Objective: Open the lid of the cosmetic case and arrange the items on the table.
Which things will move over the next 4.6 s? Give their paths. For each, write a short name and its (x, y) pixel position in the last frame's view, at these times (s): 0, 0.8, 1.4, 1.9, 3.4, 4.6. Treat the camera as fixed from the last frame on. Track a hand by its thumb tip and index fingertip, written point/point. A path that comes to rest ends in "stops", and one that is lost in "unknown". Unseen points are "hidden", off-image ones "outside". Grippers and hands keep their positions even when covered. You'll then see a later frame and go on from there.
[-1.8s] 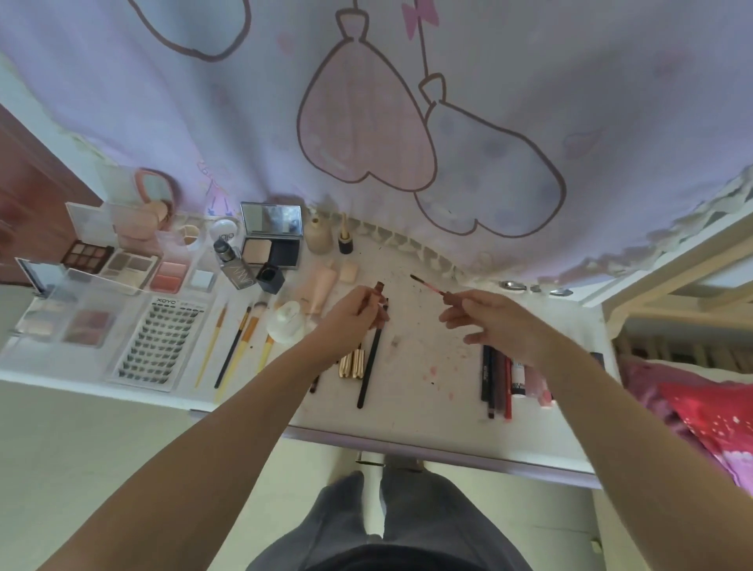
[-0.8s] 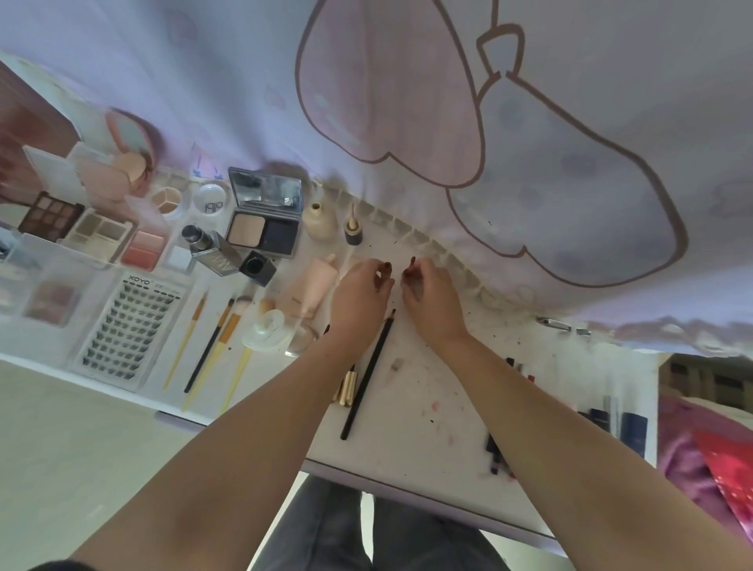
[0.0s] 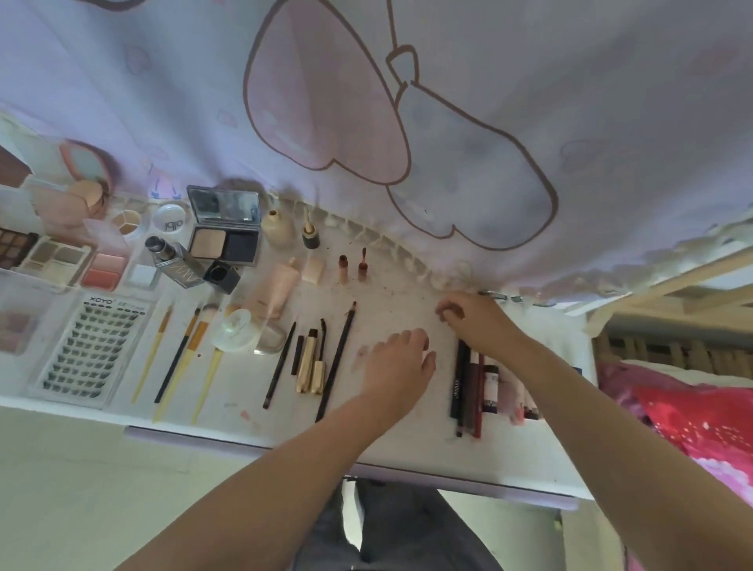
black eyeliner pen: (456, 383) (430, 343) (372, 348) (374, 349) (351, 354) (351, 354)
short black eyeliner cap: hidden (443, 335) (406, 357) (396, 377) (368, 358) (368, 358)
slim black eyeliner pen: (464, 394) (464, 394) (464, 394) (464, 394) (438, 357) (395, 345)
long black eyeliner cap: hidden hidden (467, 353) (467, 353) (444, 345) (420, 354)
left hand: (432, 345)/(423, 340) (425, 341)/(416, 350) (365, 353)/(352, 345) (374, 353)/(360, 344) (426, 355)/(417, 356) (390, 346)/(371, 359)
right hand: (446, 310)/(435, 313) (429, 316)/(433, 330) (410, 360)/(405, 350) (399, 354)/(405, 366) (433, 332)/(434, 352) (420, 356)/(422, 365)

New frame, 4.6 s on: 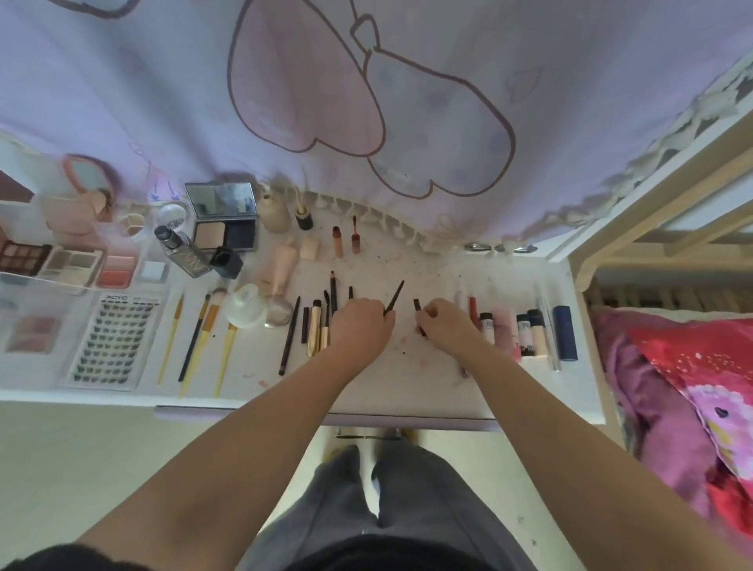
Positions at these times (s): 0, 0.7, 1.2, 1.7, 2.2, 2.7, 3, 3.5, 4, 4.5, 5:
slim black eyeliner pen: (393, 299) (378, 295) (375, 315) stops
long black eyeliner cap: (418, 310) (396, 317) (389, 308) stops
brown lip gloss tube: hidden hidden (463, 345) (419, 286) (378, 320) (376, 335) (364, 331) (409, 325) (402, 311) (392, 320) (392, 323)
white-handled lip gloss wand: hidden hidden (458, 300) (428, 275) (411, 300) (413, 322) (443, 299) (475, 304) (429, 321) (408, 326) (401, 292)
left hand: (389, 305)/(373, 321) (380, 307)/(366, 312) (462, 318)/(443, 313) (414, 290)/(413, 301) (385, 315)/(384, 330) (387, 327)/(383, 344) (371, 316)/(369, 345) (408, 323)/(414, 324) (404, 313)/(387, 309) (394, 310)/(381, 304) (453, 318)/(438, 321)
right hand: (418, 311)/(420, 319) (403, 295)/(414, 313) (457, 274)/(462, 278) (419, 259)/(425, 278) (408, 299)/(404, 300) (409, 308)/(416, 334) (454, 297)/(451, 298) (488, 314)/(476, 313) (438, 332)/(431, 337) (405, 328)/(416, 341) (474, 280)/(480, 286)

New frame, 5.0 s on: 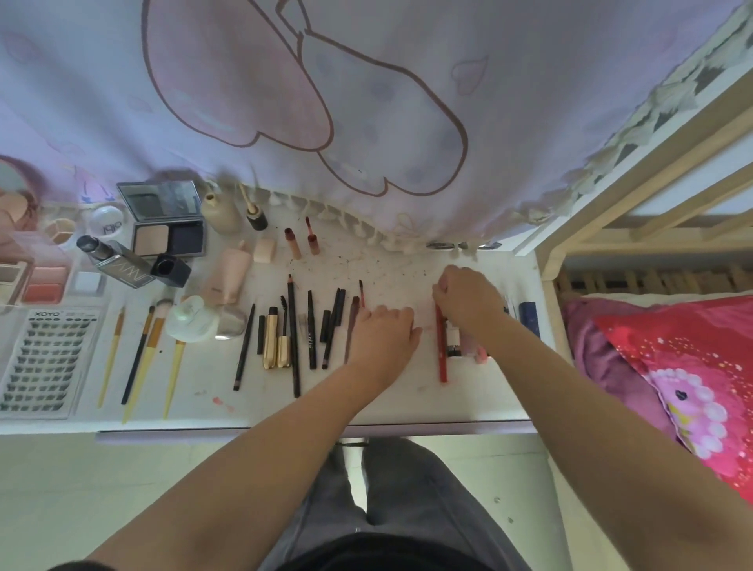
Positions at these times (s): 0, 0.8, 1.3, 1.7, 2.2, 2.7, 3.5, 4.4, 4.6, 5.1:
red liner pen: (441, 340) (414, 313) (360, 321) (300, 355) (374, 351) (383, 329) (399, 337) stops
red liner cap: hidden hidden (382, 304) (422, 286) (411, 334) (397, 318) stops
white-labelled lip tint bottle: (453, 339) (453, 339) (453, 339) (453, 339) (453, 339) (453, 339) (448, 323) (419, 308) (414, 310) (383, 320)
black lip tint applicator cap: (452, 317) (452, 317) (452, 317) (452, 317) hidden hidden hidden (438, 302) (436, 310) (475, 304)
left hand: (416, 321)/(403, 323) (410, 312)/(399, 315) (369, 311)/(365, 331) (315, 330)/(306, 356) (387, 328)/(385, 335) (383, 310)/(367, 312) (452, 322)/(426, 322) (423, 307)/(416, 313) (419, 310)/(414, 307) (388, 319)/(384, 312)
right hand: (439, 279)/(445, 285) (402, 286)/(423, 307) (377, 280)/(384, 313) (431, 277)/(419, 289) (421, 333)/(409, 345) (394, 313)/(411, 314) (450, 296)/(448, 303) (430, 303)/(429, 301) (424, 294)/(429, 317) (479, 303)/(473, 308)

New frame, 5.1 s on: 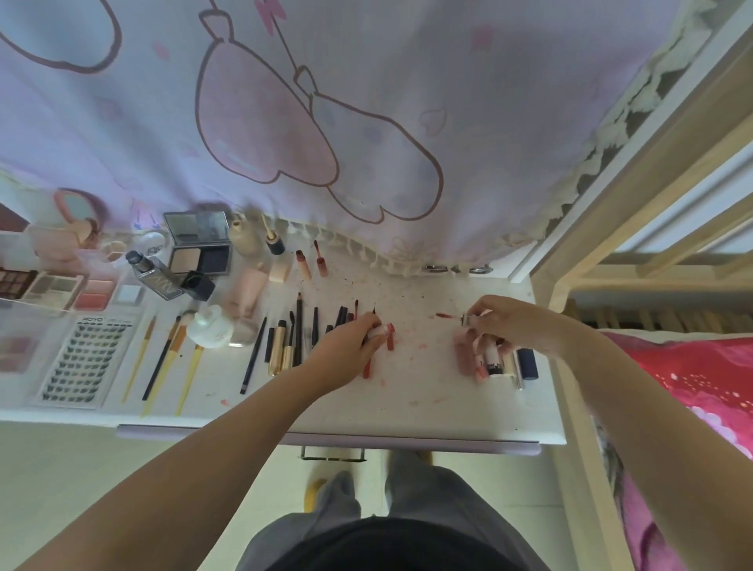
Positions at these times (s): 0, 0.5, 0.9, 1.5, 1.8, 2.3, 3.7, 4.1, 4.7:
white-labelled lip tint bottle: (379, 333) (400, 306) stops
black lip tint applicator cap: (461, 318) (433, 305) (420, 304) stops
frosted pink lip gloss bottle: (466, 358) (466, 358) (464, 352) (462, 343) (439, 327) (413, 335) (410, 332) (407, 329) (407, 326)
frosted pink applicator cap: hidden hidden hidden hidden hidden (428, 328) (451, 326) (433, 331) (427, 331)
left hand: (383, 332)/(381, 327) (407, 305)/(405, 299) (405, 300)/(396, 293) (463, 339)/(438, 338) (438, 327)/(429, 324) (414, 330)/(417, 349) (415, 346)/(411, 332) (412, 329)/(402, 322) (407, 327)/(394, 318)
right hand: (468, 320)/(463, 324) (429, 314)/(429, 306) (420, 310)/(421, 298) (450, 314)/(457, 323) (426, 304)/(447, 326) (424, 323)/(414, 319) (441, 331)/(445, 330) (423, 334)/(426, 328) (429, 332)/(429, 316)

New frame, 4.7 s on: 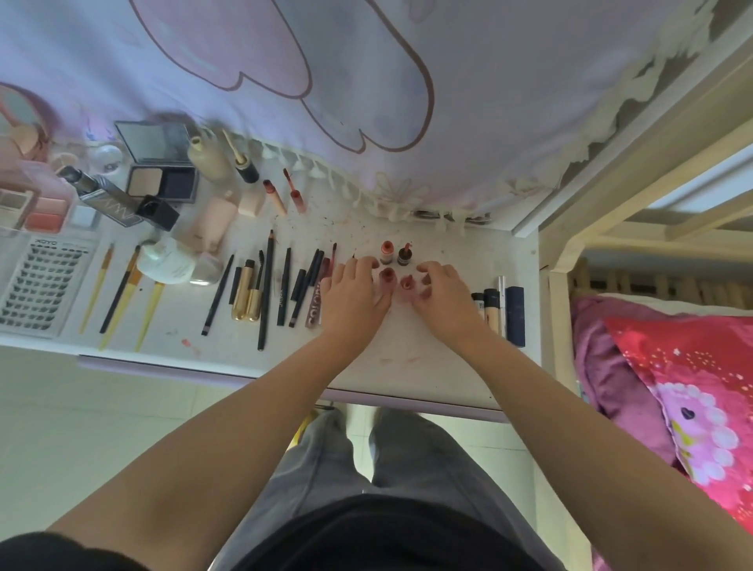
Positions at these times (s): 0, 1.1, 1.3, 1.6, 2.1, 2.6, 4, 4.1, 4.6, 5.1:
slim pink lipstick: hidden (422, 337) (411, 345) (367, 350) (366, 315) (378, 309) stops
pink lipstick cap: hidden (433, 330) (429, 339) (423, 338) (412, 313) (403, 312) stops
white-labelled lip tint bottle: (478, 306) (478, 306) (478, 306) (478, 306) (478, 306) (478, 306) (457, 312) (457, 319) (456, 327) (446, 331)
black lip tint applicator cap: (476, 295) (476, 295) (476, 295) (476, 295) (476, 295) (476, 295) (465, 299) (467, 306) (471, 318) (511, 270)
left hand: (386, 279)/(373, 268) (422, 339)/(415, 343) (412, 338)/(405, 345) (359, 350)/(351, 366) (371, 320)/(372, 307) (382, 314)/(380, 295) (460, 307)/(454, 323) (459, 314)/(452, 324) (466, 324)/(460, 331) (453, 330)/(459, 339)
right hand: (411, 287)/(415, 268) (420, 316)/(438, 338) (420, 324)/(425, 343) (425, 331)/(425, 340) (409, 307)/(406, 309) (402, 314)/(404, 309) (463, 300)/(463, 302) (465, 298)/(465, 303) (463, 312)/(473, 329) (511, 276)/(495, 273)

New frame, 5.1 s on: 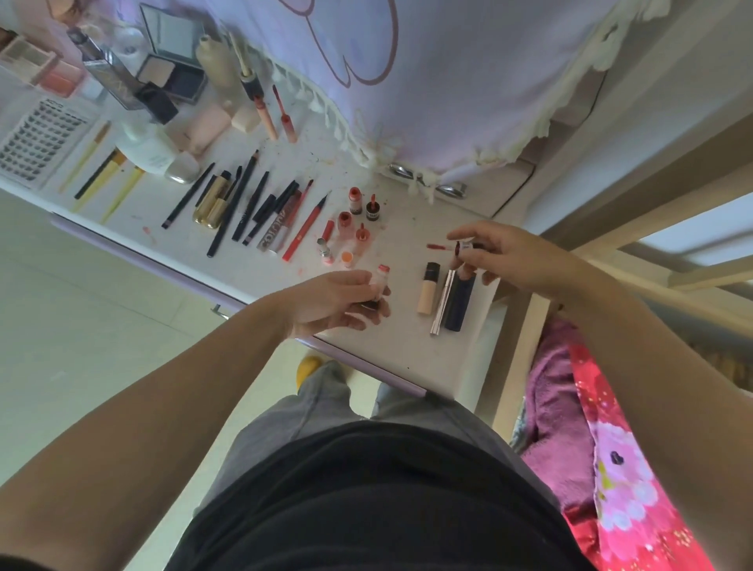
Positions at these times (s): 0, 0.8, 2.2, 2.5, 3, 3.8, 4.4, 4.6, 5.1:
white-labelled lip tint bottle: (376, 286) (393, 242) stops
black lip tint applicator cap: (462, 247) (413, 228) stops
beige cosmetic bottle: (426, 297) (426, 297) (385, 289) (384, 296) (382, 306) (378, 281) (379, 263) stops
plain black applicator cap: (432, 272) (432, 272) (405, 280) (405, 292) (407, 304) (423, 270) (399, 258) stops
slim silver cosmetic pen: (442, 303) (442, 303) (442, 303) (442, 303) (442, 303) (442, 303) (442, 303) (442, 303) (445, 276)
left hand: (383, 287)/(389, 300) (394, 239)/(389, 236) (388, 285)/(389, 286) (386, 296)/(390, 288) (386, 305)/(391, 300) (382, 280)/(381, 274) (382, 263)/(377, 257) (380, 281)/(366, 270) (439, 291)/(425, 288)
right hand: (457, 252)/(445, 245) (410, 235)/(407, 227) (401, 287)/(397, 280) (401, 291)/(398, 288) (400, 293)/(404, 308) (424, 275)/(417, 268) (396, 263)/(399, 249) (425, 253)/(420, 244) (443, 246)/(450, 250)

